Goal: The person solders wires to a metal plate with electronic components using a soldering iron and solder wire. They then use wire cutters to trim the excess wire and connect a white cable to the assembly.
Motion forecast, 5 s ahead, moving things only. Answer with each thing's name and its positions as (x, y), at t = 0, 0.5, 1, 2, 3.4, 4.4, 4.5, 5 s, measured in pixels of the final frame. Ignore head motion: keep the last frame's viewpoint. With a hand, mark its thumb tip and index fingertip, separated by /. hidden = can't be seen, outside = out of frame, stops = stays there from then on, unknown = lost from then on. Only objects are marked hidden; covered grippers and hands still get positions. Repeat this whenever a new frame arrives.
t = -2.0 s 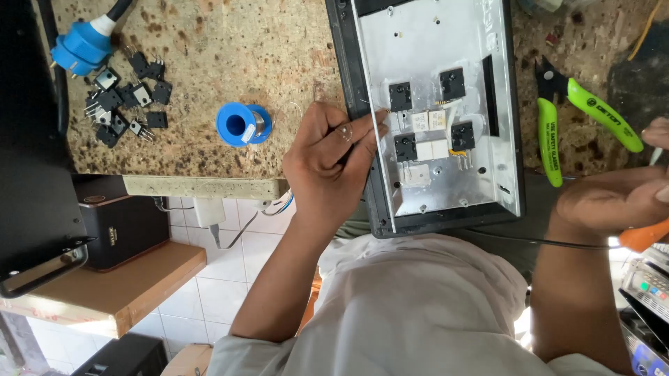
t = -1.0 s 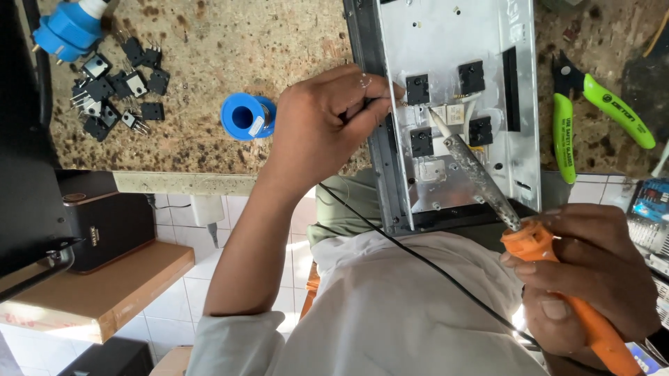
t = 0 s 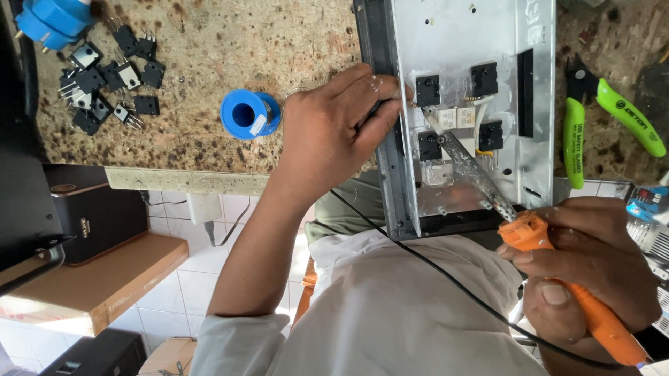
left hand: (392, 96)/(391, 97) (393, 95)/(393, 100) (392, 95)/(392, 103) (392, 94)/(392, 104) (393, 104)/(394, 103) (398, 113)/(391, 117) (399, 115)/(373, 161) (405, 117)/(409, 100)

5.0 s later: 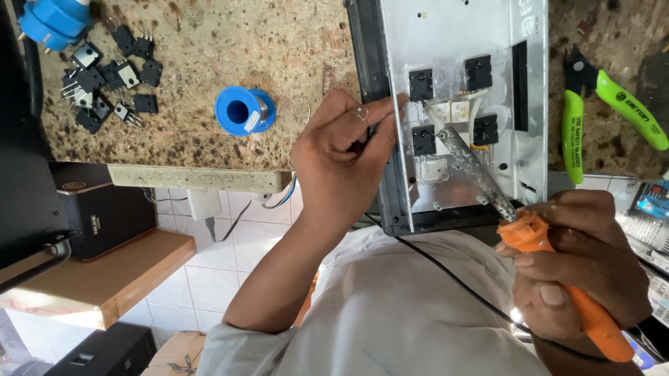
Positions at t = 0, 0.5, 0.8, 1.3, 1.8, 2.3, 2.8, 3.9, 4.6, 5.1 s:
orange soldering iron: (523, 232) (521, 230) (521, 230) (523, 231) (525, 231) (536, 236) (521, 236) (512, 232) stops
right hand: (553, 286)/(520, 268) (549, 282)/(523, 264) (550, 283)/(525, 263) (552, 285)/(525, 264) (556, 283)/(526, 260) (564, 299)/(532, 270) (549, 295)/(520, 272) (542, 280)/(509, 267) (541, 283)/(511, 265) (541, 285)/(512, 270)

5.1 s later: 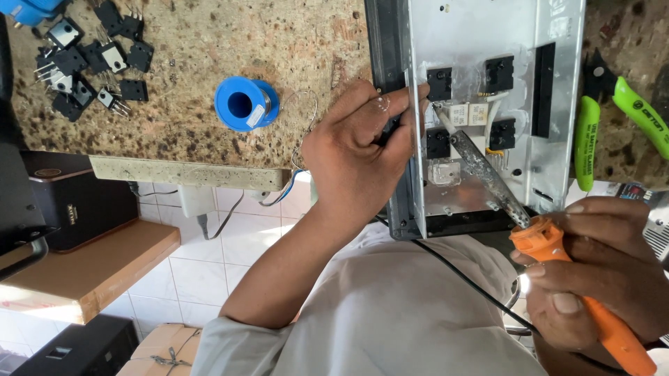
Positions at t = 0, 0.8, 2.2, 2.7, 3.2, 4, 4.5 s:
orange soldering iron: (537, 238) (537, 237) hidden hidden outside outside outside
left hand: (413, 101)/(422, 90) (413, 99)/(423, 89) (420, 97)/(427, 91) (410, 98)/(426, 85) (336, 106)/(359, 130) (246, 190)/(276, 199) (293, 207)/(308, 217)

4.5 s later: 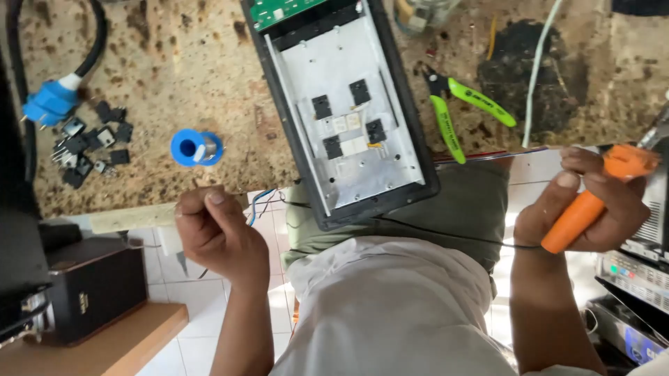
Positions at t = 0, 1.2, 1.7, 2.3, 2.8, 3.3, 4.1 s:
orange soldering iron: (617, 175) (574, 99) (583, 99) (571, 281) (464, 226) (369, 211) (409, 228)
small resistor with wire leads: hidden hidden hidden hidden (374, 274) (303, 267) hidden
left hand: (207, 196)/(226, 207) (214, 218)/(231, 226) (218, 224)/(235, 231) (396, 290)/(387, 278) (355, 291)/(351, 274) (296, 271)/(290, 280) (170, 172)/(162, 161)
right hand: (571, 177)/(591, 180) (562, 126)/(563, 93) (565, 127)/(570, 92) (532, 296)/(532, 226) (405, 277)/(453, 281) (330, 267)/(364, 265) (365, 260)/(394, 275)

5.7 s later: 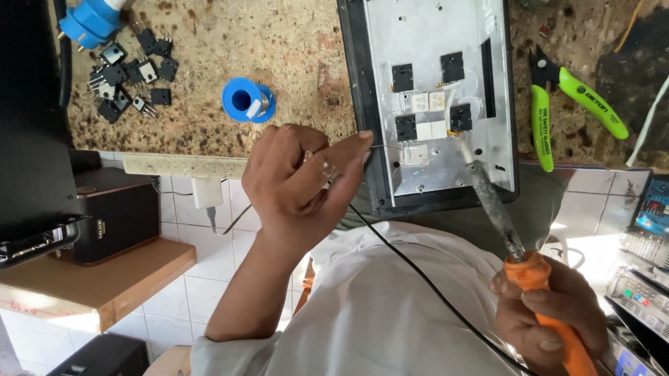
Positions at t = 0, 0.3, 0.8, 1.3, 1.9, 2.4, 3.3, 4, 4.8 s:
orange soldering iron: (526, 269) (516, 260) (521, 253) (515, 249) (512, 238) (510, 233) stops
left hand: (362, 139)/(356, 147) (387, 139)/(374, 144) (320, 115)/(329, 120) (395, 150)/(387, 160) (396, 148)/(399, 162) (404, 146)/(401, 161) (399, 145)/(394, 168) (369, 187)/(373, 192) (228, 144)/(222, 146)
right hand: (558, 338)/(546, 298) (568, 319)/(533, 282) (577, 306)/(541, 274) (570, 300)/(535, 268) (567, 280)/(529, 257) (568, 271)/(524, 253) (565, 268)/(522, 252) (553, 274)/(516, 256) (541, 268)/(521, 256)

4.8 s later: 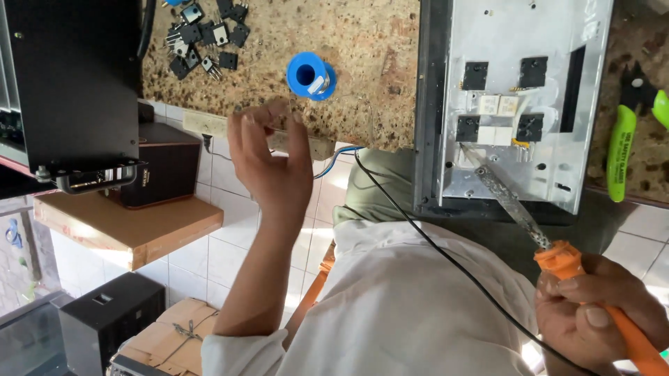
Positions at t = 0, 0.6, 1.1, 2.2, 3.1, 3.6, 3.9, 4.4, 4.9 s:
orange soldering iron: (557, 259) (556, 260) (592, 282) (591, 280) (559, 272) (525, 240) (524, 242) (509, 234) (504, 205)
small resistor with wire leads: hidden hidden (289, 127) (444, 128) (396, 138) (454, 251) (461, 262) (448, 251) (417, 185)
left hand: (289, 116)/(283, 117) (283, 85)/(277, 93) (299, 121)/(298, 136) (432, 126)/(436, 122) (386, 136)/(395, 141) (434, 244)/(446, 243) (442, 259)/(454, 261) (437, 247)/(450, 246) (409, 181)/(408, 171)
right hand: (588, 302)/(565, 285) (598, 307)/(570, 287) (643, 334)/(608, 314) (636, 335)/(602, 313) (543, 304)/(513, 281) (474, 272)/(513, 276) (482, 285)/(516, 286) (507, 277)/(473, 252) (489, 240)/(471, 210)

